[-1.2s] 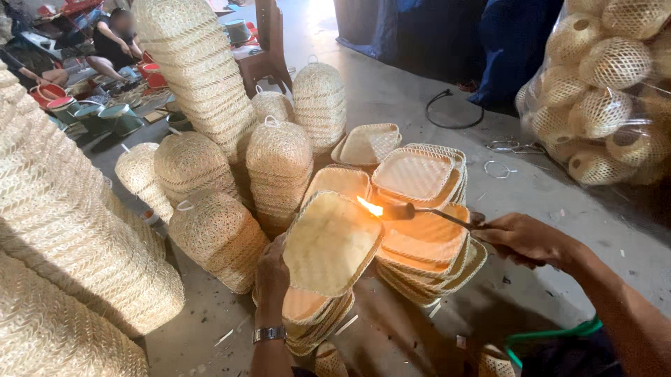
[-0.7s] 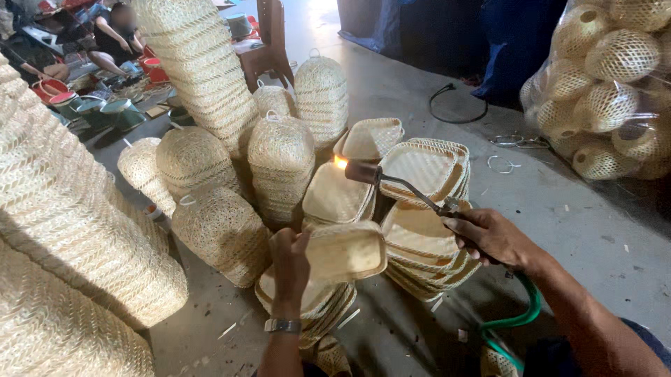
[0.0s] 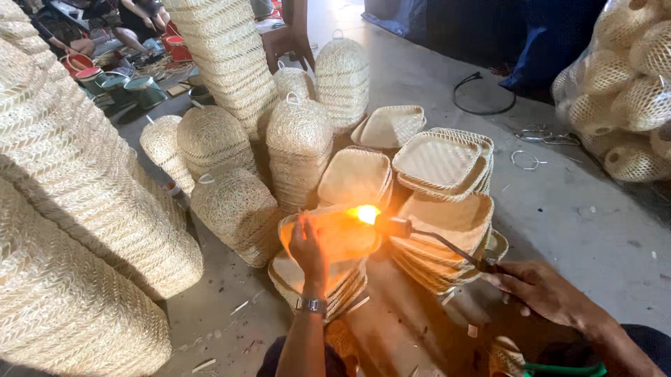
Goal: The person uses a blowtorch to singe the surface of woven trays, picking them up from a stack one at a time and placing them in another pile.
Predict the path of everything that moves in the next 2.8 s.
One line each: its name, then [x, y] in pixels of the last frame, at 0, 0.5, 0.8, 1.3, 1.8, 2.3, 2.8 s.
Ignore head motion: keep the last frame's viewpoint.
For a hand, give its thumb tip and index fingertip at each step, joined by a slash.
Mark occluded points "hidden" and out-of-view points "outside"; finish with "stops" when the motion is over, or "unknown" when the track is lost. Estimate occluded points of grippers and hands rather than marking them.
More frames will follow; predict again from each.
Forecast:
metal blowtorch with green hose: [453, 248] [436, 250] [412, 235] [416, 229] [427, 211] [416, 221] [416, 222]
woven bamboo tray: [335, 236] [322, 241] [332, 251] [340, 273] [337, 253] [342, 248] [328, 257]
left hand: [307, 219]/[303, 209] [276, 230]/[293, 217] [278, 231]/[317, 217] [326, 245]/[330, 242] [309, 234]/[315, 231] [298, 232]/[307, 228] [302, 235]/[309, 233]
right hand: [492, 275]/[485, 270] [477, 271]/[471, 264] [448, 251]/[444, 250] [446, 244]/[446, 243] [463, 221]/[470, 236] [455, 238]/[449, 231] [461, 234]/[457, 235]

